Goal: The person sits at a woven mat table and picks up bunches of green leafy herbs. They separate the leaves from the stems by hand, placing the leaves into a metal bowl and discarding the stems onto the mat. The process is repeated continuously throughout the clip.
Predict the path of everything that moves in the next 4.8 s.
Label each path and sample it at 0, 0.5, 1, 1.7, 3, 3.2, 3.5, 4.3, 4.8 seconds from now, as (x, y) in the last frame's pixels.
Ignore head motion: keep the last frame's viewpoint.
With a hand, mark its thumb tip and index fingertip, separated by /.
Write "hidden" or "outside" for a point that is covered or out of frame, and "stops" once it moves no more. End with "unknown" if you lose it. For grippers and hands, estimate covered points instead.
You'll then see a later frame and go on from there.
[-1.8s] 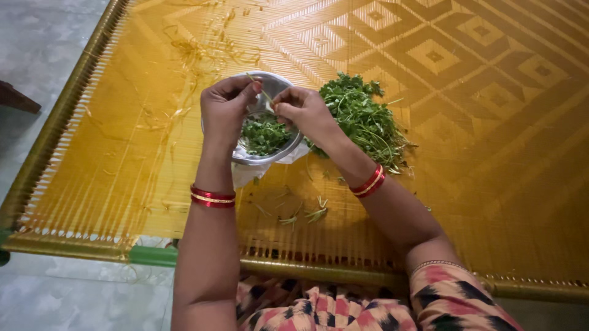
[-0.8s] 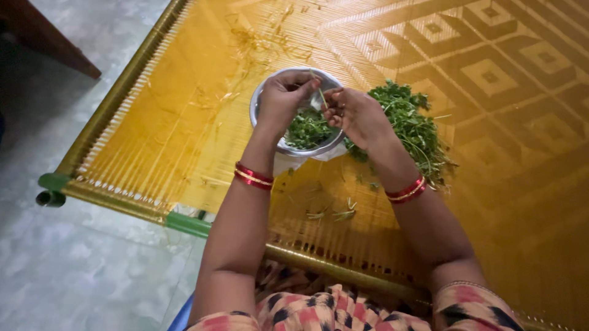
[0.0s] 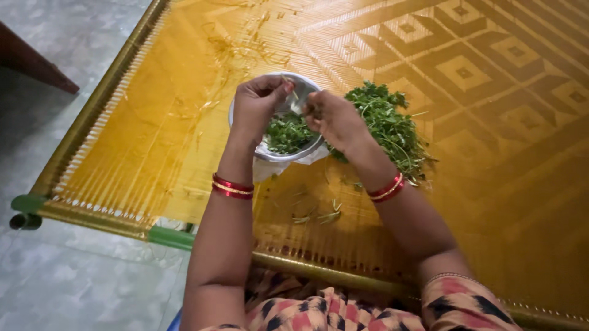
branched coriander sprig: hidden hidden hidden hidden hidden hidden hidden (336, 73) (308, 66)
left hand: (288, 85)/(289, 85) (297, 94)/(297, 93) (304, 93)/(304, 88) (289, 80)/(292, 78) (302, 171)/(307, 169) (326, 170)/(324, 169) (335, 162)/(334, 165) (308, 55)/(303, 55) (287, 60)/(282, 44)
right hand: (314, 95)/(311, 102) (303, 100)/(299, 106) (315, 95)/(308, 98) (297, 105)/(291, 100) (325, 96)/(323, 92) (351, 79)/(349, 76) (364, 77)/(362, 78) (346, 88)/(348, 79) (320, 88)/(313, 96)

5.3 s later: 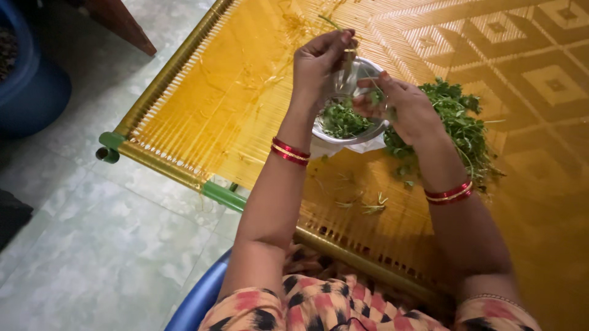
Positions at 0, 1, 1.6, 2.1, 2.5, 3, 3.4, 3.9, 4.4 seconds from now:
branched coriander sprig: (350, 48) (337, 50) (344, 54) (346, 55) (348, 56) (320, 56) (337, 53) (338, 50) (345, 59)
left hand: (345, 39)/(350, 34) (322, 28)/(326, 22) (329, 30)/(333, 25) (337, 34)/(339, 28) (339, 34)/(341, 27) (314, 25)/(318, 18) (326, 34)/(329, 29) (330, 35)/(332, 30) (339, 45)/(344, 43)
right hand: (384, 73)/(361, 87) (380, 89)/(377, 92) (392, 79)/(381, 83) (373, 88)/(371, 91) (372, 89)/(371, 94) (375, 88)/(371, 88) (364, 76)/(360, 77) (370, 82)/(369, 84) (366, 81)/(363, 83)

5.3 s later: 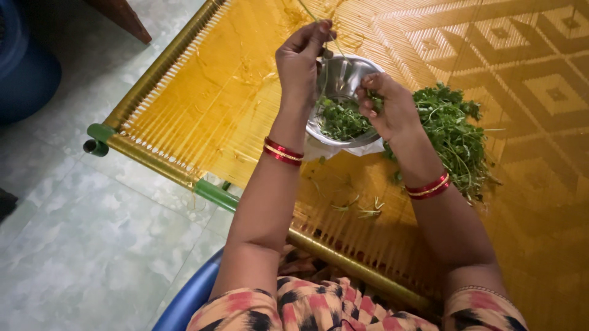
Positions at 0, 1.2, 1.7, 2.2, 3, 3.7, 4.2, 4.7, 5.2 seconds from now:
branched coriander sprig: (335, 42) (338, 46) (362, 62) (349, 52) (362, 64) (334, 44) (318, 42) (327, 51) (328, 50)
left hand: (325, 29)/(330, 25) (334, 32)/(339, 35) (363, 52)/(362, 54) (351, 41)/(351, 48) (365, 57)/(367, 65) (309, 25)/(314, 25) (290, 25)/(294, 28) stops
right hand: (371, 84)/(370, 84) (374, 82)/(371, 84) (371, 77)/(368, 81) (381, 76)/(374, 79) (373, 76)/(371, 75) (377, 66)/(347, 76) (370, 83)/(363, 82) (368, 85)/(358, 81) (356, 92)/(349, 90)

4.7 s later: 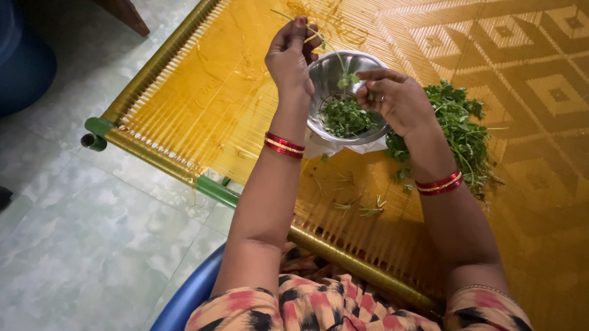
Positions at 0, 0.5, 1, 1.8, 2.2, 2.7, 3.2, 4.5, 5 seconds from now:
branched coriander sprig: (331, 49) (332, 47) (332, 48) (318, 50) (336, 55) (338, 52) (350, 55) (357, 55) (362, 55)
left hand: (298, 20)/(304, 22) (298, 22)/(302, 23) (301, 24)/(305, 25) (294, 21)/(298, 23) (315, 26)/(318, 24) (321, 28)/(324, 24) (341, 30)/(345, 29) (351, 35)/(356, 34) (361, 38)/(364, 38)
right hand: (373, 84)/(362, 80) (360, 91)/(353, 89) (358, 87)/(356, 86) (375, 82)/(375, 83) (364, 83)/(358, 86) (366, 82)/(363, 89) (370, 78)/(358, 84) (370, 74)/(360, 77) (370, 75)/(367, 77)

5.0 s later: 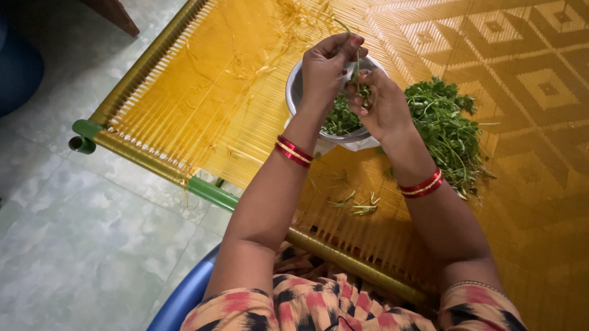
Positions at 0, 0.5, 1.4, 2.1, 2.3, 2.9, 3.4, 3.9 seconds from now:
branched coriander sprig: (357, 57) (332, 40) (355, 56) (359, 59) (359, 60) (365, 63) (362, 64) hidden
left hand: (357, 40)/(359, 40) (327, 30)/(332, 26) (345, 38)/(349, 38) (359, 48)/(361, 54) (355, 46)/(357, 51) (368, 59)/(370, 61) (360, 56)/(362, 56) (334, 40)/(337, 34)

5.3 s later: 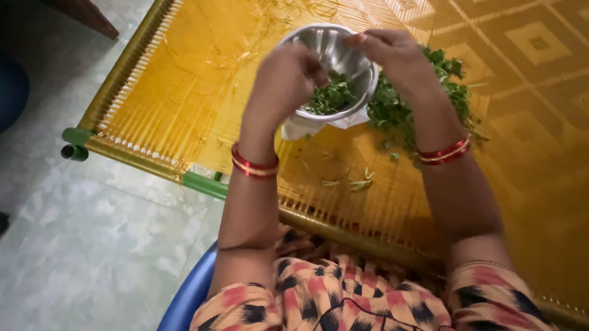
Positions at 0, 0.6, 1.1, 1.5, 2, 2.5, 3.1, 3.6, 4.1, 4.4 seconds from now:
long leafy coriander sprig: hidden hidden hidden hidden (392, 79) (358, 54) (303, 37) (303, 38) (302, 37) (303, 27)
left hand: (322, 79)/(324, 76) (365, 136)/(360, 133) (397, 124)/(400, 122) (407, 109)/(405, 106) (386, 52)/(386, 55) (331, 26)/(334, 25) (285, 18)/(287, 17) (283, 18)/(285, 14) (297, 26)/(296, 20) (300, 28)/(300, 23)
right hand: (362, 42)/(353, 44) (413, 47)/(402, 48) (472, 26)/(441, 29) (461, 31)/(426, 38) (465, 28)/(427, 39) (401, 50)/(374, 63) (337, 66)/(335, 68) (343, 54)/(334, 58) (340, 66)/(334, 61) (335, 70)/(334, 65)

